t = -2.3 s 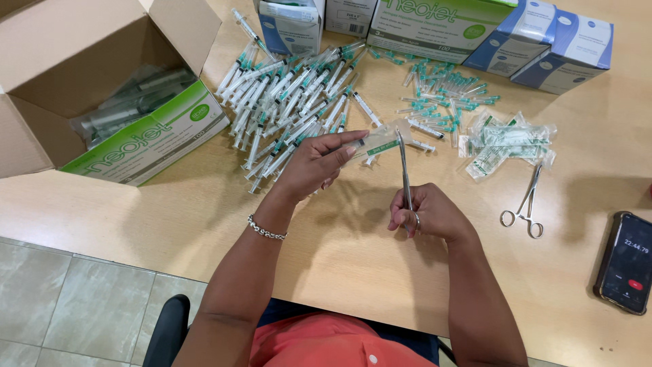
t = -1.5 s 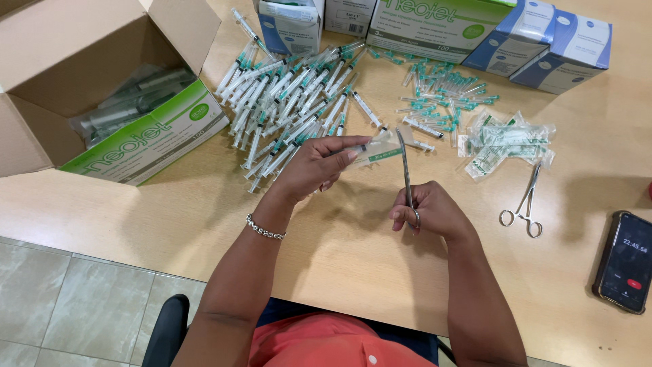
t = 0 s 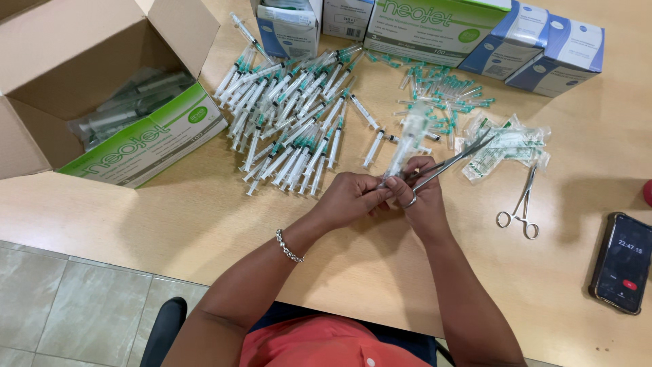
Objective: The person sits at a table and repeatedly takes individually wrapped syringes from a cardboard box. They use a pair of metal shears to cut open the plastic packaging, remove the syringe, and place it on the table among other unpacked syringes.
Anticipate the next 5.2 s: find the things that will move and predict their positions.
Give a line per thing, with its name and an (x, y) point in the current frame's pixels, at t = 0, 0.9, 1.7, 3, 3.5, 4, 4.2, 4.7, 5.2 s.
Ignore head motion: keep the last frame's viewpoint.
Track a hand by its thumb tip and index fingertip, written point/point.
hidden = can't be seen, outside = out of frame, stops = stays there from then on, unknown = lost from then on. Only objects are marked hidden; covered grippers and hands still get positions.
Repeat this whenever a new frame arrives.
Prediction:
metal shears: (448, 163) (497, 160) (539, 157) (518, 153) (453, 165) (432, 164) (400, 176) stops
clear syringe wrapper with green print: (409, 140) (448, 148) (487, 147) hidden hidden hidden hidden hidden hidden
plastic syringe: hidden hidden hidden (104, 58) (390, 180) (351, 142) (340, 134) (346, 142) (351, 148)
clear syringe wrapper with green print: hidden hidden hidden (109, 47) (395, 172) (367, 138) (357, 129) (364, 137) (367, 144)
left hand: (389, 190)/(389, 200) (400, 208)/(401, 212) (117, 121)/(122, 119) (66, 54)/(79, 80) (375, 183)/(379, 181) (338, 147)/(338, 136) (328, 138)/(328, 129) (335, 146)/(336, 136) (339, 151)/(340, 140)
right hand: (392, 176)/(410, 170) (438, 172)/(461, 162) (518, 143)/(524, 157) (494, 143)/(505, 152) (395, 176)/(405, 172) (406, 182)/(402, 188) (384, 220)/(380, 213) (388, 222)/(383, 215) (381, 213)/(389, 218)

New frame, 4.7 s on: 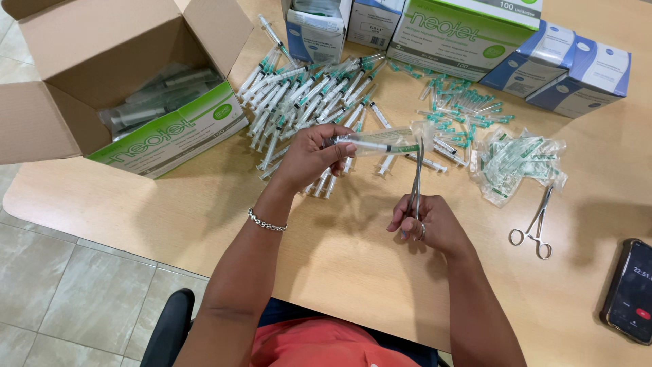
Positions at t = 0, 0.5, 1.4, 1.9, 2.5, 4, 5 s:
metal shears: (418, 181) (419, 181) (467, 180) (471, 180) (485, 174) (552, 174) (431, 185)
plastic syringe: (365, 145) (369, 151) (425, 163) (423, 159) (409, 152) stops
clear syringe wrapper with green print: (381, 142) (384, 149) (434, 153) (431, 145) (427, 170) (518, 186) (518, 186)
plastic syringe: hidden hidden hidden hidden hidden (146, 80) (368, 132)
clear syringe wrapper with green print: hidden hidden hidden hidden hidden (157, 81) (383, 133)
left hand: (355, 147)/(355, 138) (357, 152)/(358, 143) (409, 185)/(406, 201) (406, 190)/(401, 207) (417, 212)/(399, 220) (128, 81)/(130, 91) (350, 143)/(354, 135)
right hand: (401, 227)/(395, 221) (394, 217)/(400, 223) (409, 185)/(425, 189) (399, 186)/(424, 182) (430, 195)/(448, 185) (538, 161)/(538, 177) (406, 215)/(396, 202)

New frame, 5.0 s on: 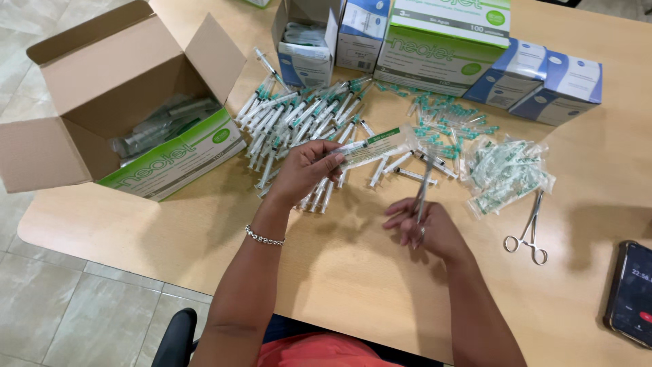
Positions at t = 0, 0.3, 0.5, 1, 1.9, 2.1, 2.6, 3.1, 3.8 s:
metal shears: (422, 194) (411, 191) (410, 193) (412, 195) (489, 185) (452, 188) (460, 192) (470, 195) (463, 183)
plastic syringe: (359, 147) (356, 156) (357, 160) (361, 165) (411, 187) (417, 174) (413, 165) (419, 173) (435, 170)
clear syringe wrapper with green print: (373, 147) (370, 156) (372, 161) (374, 168) (420, 184) (424, 167) (419, 155) (422, 168) (407, 225)
left hand: (342, 157)/(345, 150) (343, 163)/(345, 153) (347, 167)/(350, 157) (351, 173)/(354, 163) (383, 200)/(384, 200) (386, 196)/(386, 192) (388, 198)/(380, 179) (391, 211)/(391, 177) (395, 262)/(409, 237)
right hand: (399, 224)/(390, 213) (391, 238)/(385, 228) (387, 237)/(386, 232) (386, 233)/(391, 235) (427, 181)/(433, 189) (387, 203)/(400, 189) (396, 201)/(427, 182) (403, 197)/(433, 188) (407, 191)/(426, 189)

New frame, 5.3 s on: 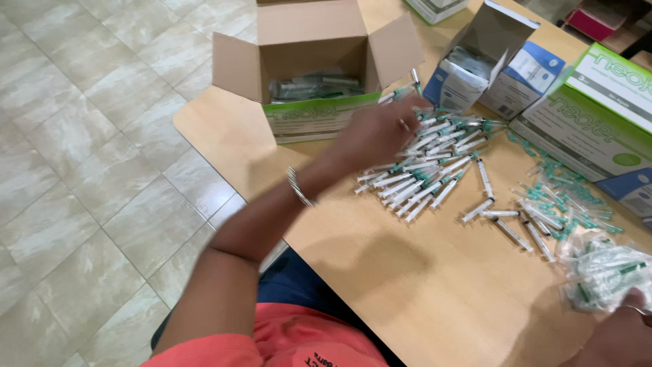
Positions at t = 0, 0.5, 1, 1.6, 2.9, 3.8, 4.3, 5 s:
metal shears: hidden hidden (638, 307) (574, 266) (603, 300) (511, 256) stops
plastic syringe: hidden hidden (325, 81) (436, 197) (492, 228) (481, 206) stops
clear syringe wrapper with green print: hidden hidden (329, 83) (440, 204) (497, 230) (492, 207) (488, 211) (489, 212)
left hand: (414, 123)/(426, 108) (297, 95)/(297, 95) (300, 74)/(300, 81) (422, 143)/(444, 158) (478, 232)/(480, 221) (466, 207)/(464, 199) stops

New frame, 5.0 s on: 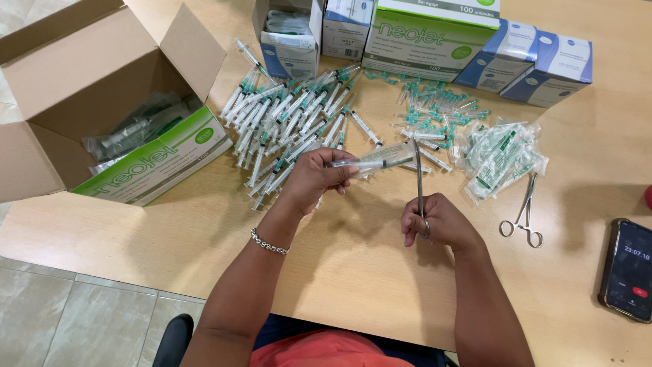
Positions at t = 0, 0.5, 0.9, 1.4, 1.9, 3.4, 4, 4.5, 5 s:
metal shears: (420, 186) (442, 175) (445, 191) (443, 179) (451, 176) (494, 176) (556, 179) (538, 180) (418, 177)
plastic syringe: (367, 163) (380, 153) (399, 160) (396, 165) (400, 170) (410, 160) stops
clear syringe wrapper with green print: (378, 159) (390, 143) (406, 150) (399, 155) (400, 175) (460, 132) hidden hidden (549, 169)
plastic syringe: hidden hidden hidden hidden hidden hidden hidden (151, 125) (116, 79)
clear syringe wrapper with green print: hidden hidden hidden hidden hidden hidden hidden (156, 121) (124, 75)
left hand: (356, 171)/(354, 162) (365, 170)/(369, 154) (386, 192)/(387, 204) (392, 207)/(390, 219) (404, 224)/(393, 229) (399, 211)/(398, 208) (135, 131)/(132, 136) (133, 138)/(135, 130) (130, 107)/(103, 109)
right hand: (398, 219)/(405, 230) (393, 199)/(394, 185) (392, 187)/(409, 189) (385, 193)/(405, 190) (402, 181)/(418, 185) (465, 174)/(480, 172) (549, 163)/(544, 171) (534, 157)/(535, 166) (383, 177)/(395, 174)

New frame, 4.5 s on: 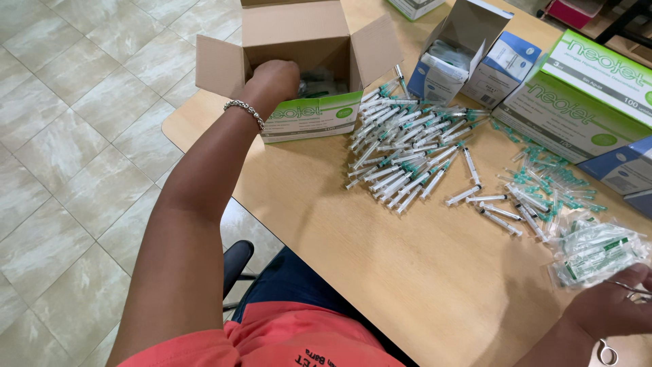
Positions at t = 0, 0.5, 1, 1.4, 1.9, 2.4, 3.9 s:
metal shears: (640, 294) (515, 228) (564, 229) (589, 241) (490, 214) (492, 212) (539, 242)
plastic syringe: (303, 88) (315, 43) (474, 205) (475, 201) (449, 158) (454, 167) (489, 195)
clear syringe wrapper with green print: (308, 87) (321, 42) (481, 206) (484, 205) (468, 162) (471, 171) (493, 193)
left hand: (287, 92)/(290, 86) (311, 67)/(294, 60) (462, 203)/(468, 182) (463, 193)/(461, 186) (435, 154)/(430, 150) (442, 162)/(438, 159) (473, 218)/(472, 218)
right hand: (645, 269)/(643, 279) (480, 213)/(492, 215) (503, 220)/(505, 211) (528, 210)/(530, 212) (478, 244)/(442, 225) (476, 238)/(443, 234) (490, 210)/(498, 221)

